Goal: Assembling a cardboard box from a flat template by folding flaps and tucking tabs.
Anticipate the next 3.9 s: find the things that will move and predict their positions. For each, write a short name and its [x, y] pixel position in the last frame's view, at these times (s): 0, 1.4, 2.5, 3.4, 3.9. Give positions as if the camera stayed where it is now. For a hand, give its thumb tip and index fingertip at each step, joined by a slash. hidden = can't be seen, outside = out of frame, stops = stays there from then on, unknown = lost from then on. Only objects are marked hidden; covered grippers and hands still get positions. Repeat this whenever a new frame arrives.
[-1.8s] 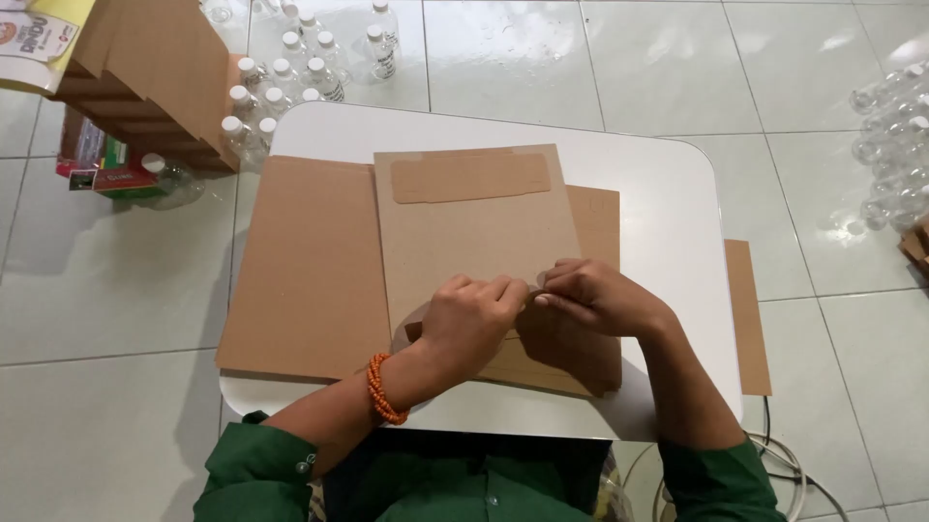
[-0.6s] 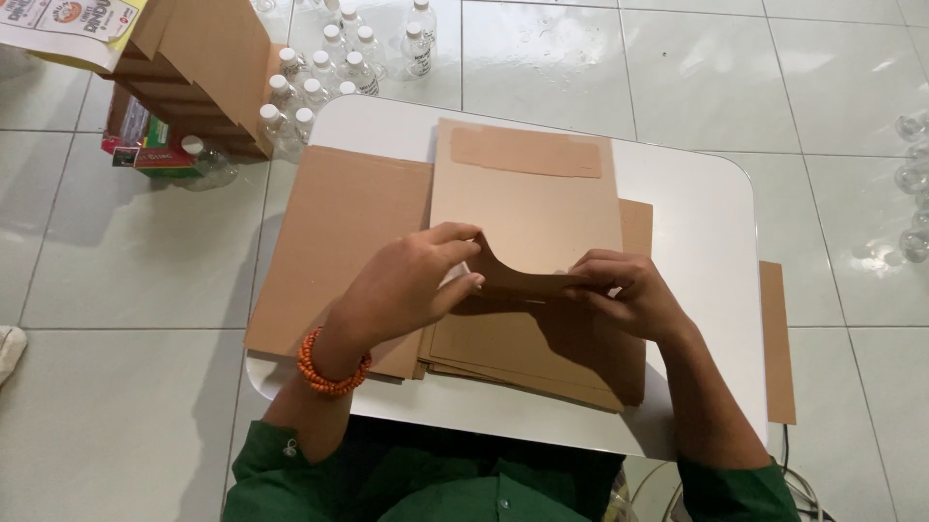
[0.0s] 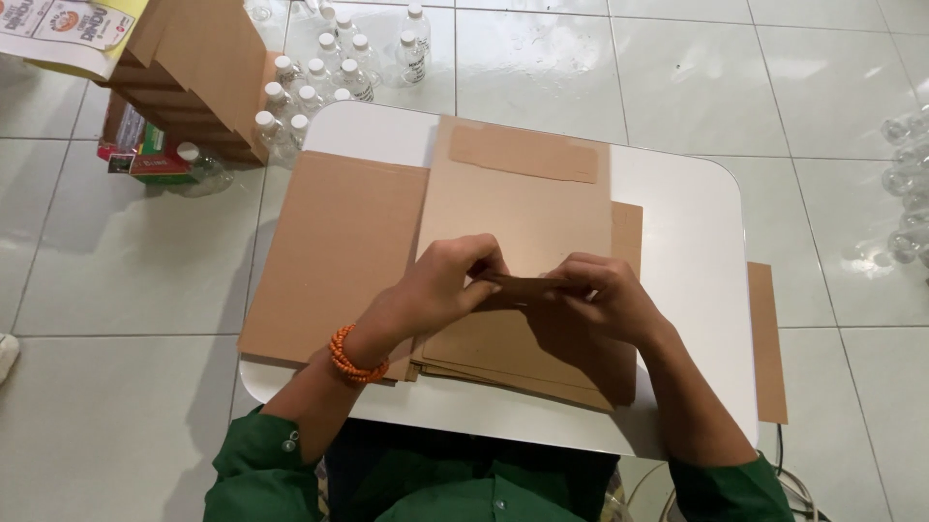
brown cardboard box template: [517, 215] [504, 225] stops
left hand: [498, 292]/[496, 277] [474, 297]/[471, 248] [472, 261]/[488, 226] [534, 345]/[533, 272] [522, 319]/[535, 273]
right hand: [555, 294]/[541, 287] [554, 273]/[557, 251] [558, 267]/[557, 253] [554, 273]/[553, 256] [566, 292]/[560, 294]

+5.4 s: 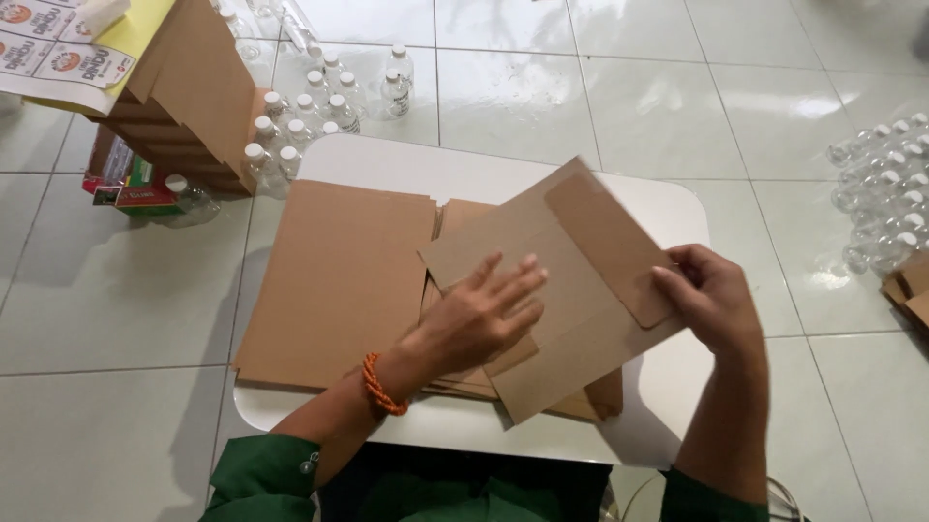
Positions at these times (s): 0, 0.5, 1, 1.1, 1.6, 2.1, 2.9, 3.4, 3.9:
brown cardboard box template: [556, 290] [579, 293] [502, 342] [502, 344] [501, 341] [517, 293] [511, 253] [497, 241] [472, 223]
left hand: [526, 328]/[540, 308] [447, 236]/[442, 226] [532, 356]/[540, 314] [516, 424]/[536, 334] [485, 462]/[566, 382] [515, 395]/[561, 346] [513, 341]/[527, 303] [517, 322]/[535, 289] [523, 290]/[521, 288]
right hand: [656, 268]/[659, 256] [609, 389]/[617, 356] [597, 401]/[599, 378] [600, 389]/[608, 364] [581, 283]/[586, 265] [598, 213]/[605, 212] [559, 346]/[565, 306] [568, 319]/[576, 295] [559, 313]/[561, 289]

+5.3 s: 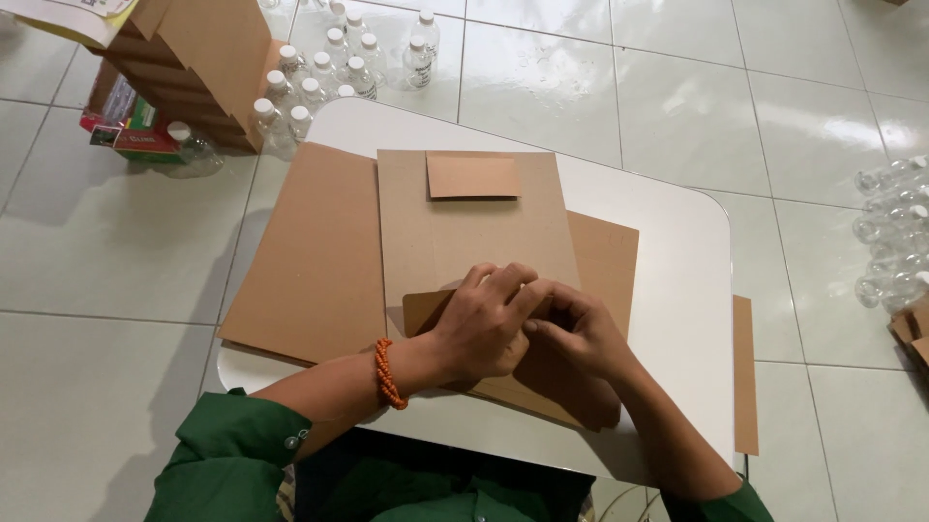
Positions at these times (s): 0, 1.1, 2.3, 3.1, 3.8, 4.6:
left hand: [520, 325]/[556, 288] [437, 349]/[448, 353] [468, 316]/[478, 311] [453, 293]/[467, 263] [479, 341]/[471, 311] [484, 363]/[463, 316]
right hand: [527, 321]/[526, 317] [516, 349]/[516, 337] [536, 321]/[521, 317] [535, 301]/[533, 271] [534, 279]/[537, 267] [535, 279]/[542, 264]

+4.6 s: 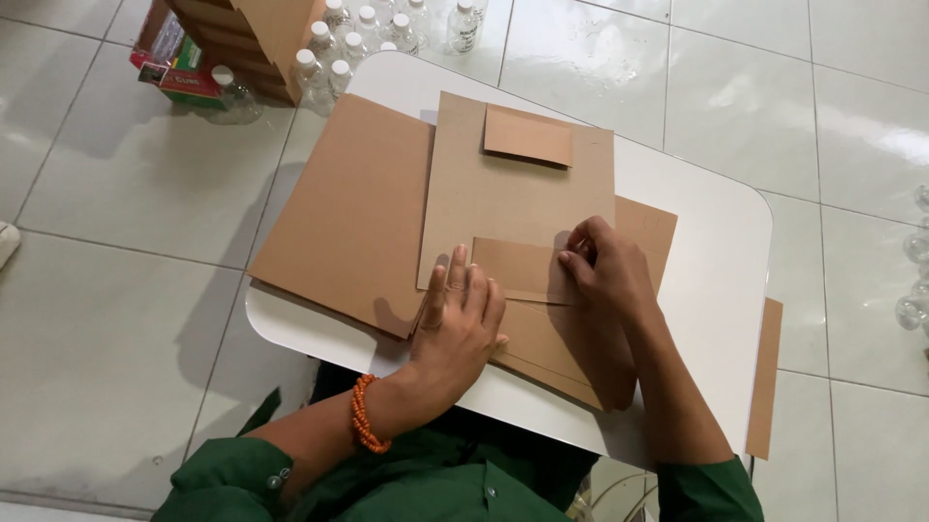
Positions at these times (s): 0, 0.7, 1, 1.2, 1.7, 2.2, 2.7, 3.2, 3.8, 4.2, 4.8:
brown cardboard box template: [518, 203] [524, 201] [525, 200] [527, 200] [521, 207] [535, 203] [535, 203] [537, 201] [536, 201] [534, 200] [535, 217]
left hand: [504, 334]/[489, 284] [523, 342]/[494, 273] [522, 342]/[494, 274] [525, 345]/[493, 268] [525, 357]/[528, 271] [580, 350]/[575, 263] [573, 346]/[574, 258] [569, 362]/[576, 282] [581, 359]/[574, 263] [590, 336]/[574, 247] [572, 318]/[591, 262]
right hand: [564, 257]/[573, 243] [564, 258]/[571, 244] [566, 257]/[571, 244] [564, 259]/[570, 246] [617, 228]/[616, 221] [613, 231]/[612, 227] [613, 233]/[611, 231] stops

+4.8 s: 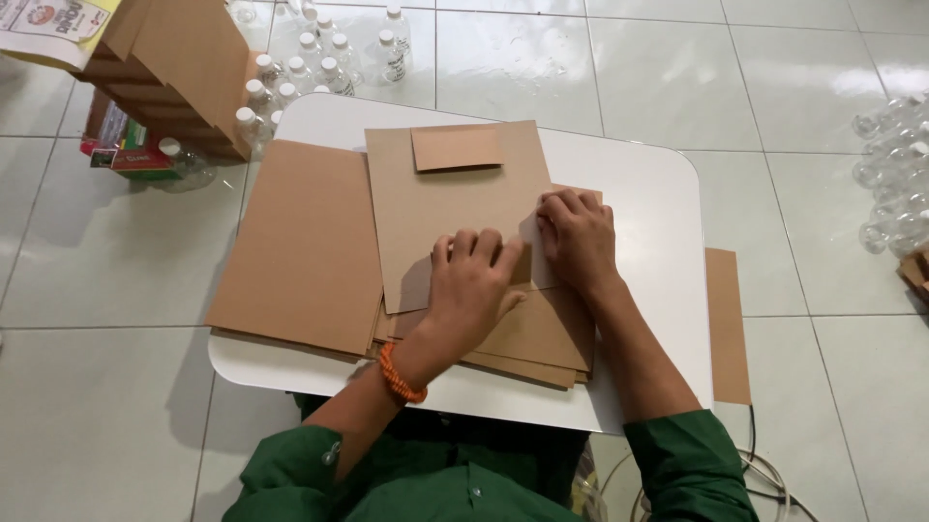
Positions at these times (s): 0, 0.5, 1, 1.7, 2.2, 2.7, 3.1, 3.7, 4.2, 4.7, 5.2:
brown cardboard box template: [464, 215] [462, 214] [458, 212] [452, 230] [437, 230] [446, 247] [440, 252] [442, 251] [441, 249] [444, 250] [451, 252]
left hand: [515, 301]/[517, 245] [527, 359]/[535, 314] [454, 297]/[469, 274] [429, 315]/[418, 286] [473, 301]/[467, 314] [452, 335]/[439, 329] [428, 327]/[422, 322] [441, 341]/[444, 331] [441, 347]/[446, 335] [445, 346]/[449, 337] [442, 349]/[454, 342]
right hand: [544, 220]/[543, 218] [543, 216]/[544, 217] [530, 251]/[495, 244] [522, 256]/[509, 253] [547, 345]/[542, 323] [510, 344]/[513, 362] [494, 353]/[492, 358] [480, 355]/[478, 354] [477, 349]/[473, 354] [471, 348]/[474, 353] [468, 353]/[475, 366]

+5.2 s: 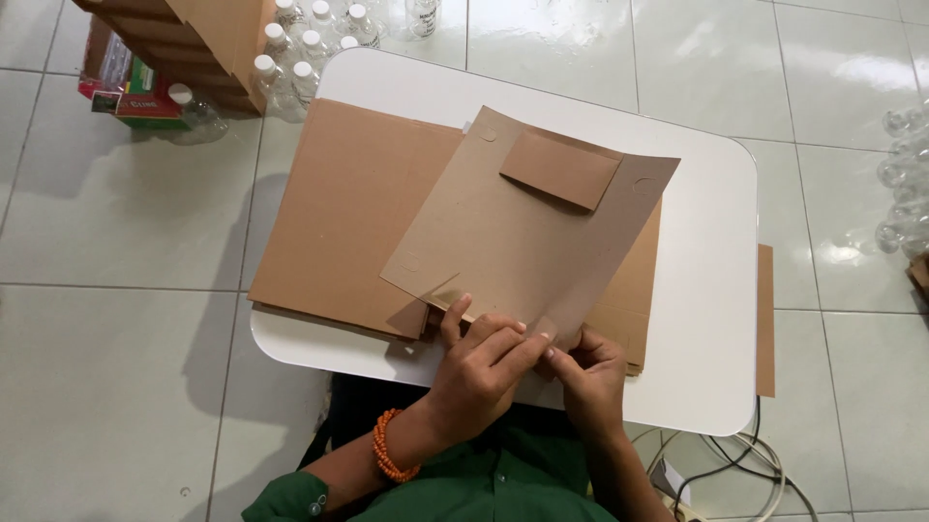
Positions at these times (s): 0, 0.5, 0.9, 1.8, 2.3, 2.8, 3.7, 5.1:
brown cardboard box template: [528, 238] [522, 235] [527, 237] [518, 228] [514, 227] [522, 227] [557, 235] [543, 252]
left hand: [527, 343]/[543, 337] [534, 337]/[546, 327] [546, 351]/[550, 334] [532, 340]/[550, 331] [550, 328]/[551, 322] [554, 348]/[544, 323] [471, 288]/[457, 255] [470, 336]/[467, 319]
right hand: [544, 345]/[549, 358] [559, 347]/[560, 364] [555, 349]/[554, 362] [551, 338]/[553, 351] [569, 343]/[557, 331] [579, 331]/[573, 315] [527, 313]/[540, 291] [549, 345]/[552, 337]

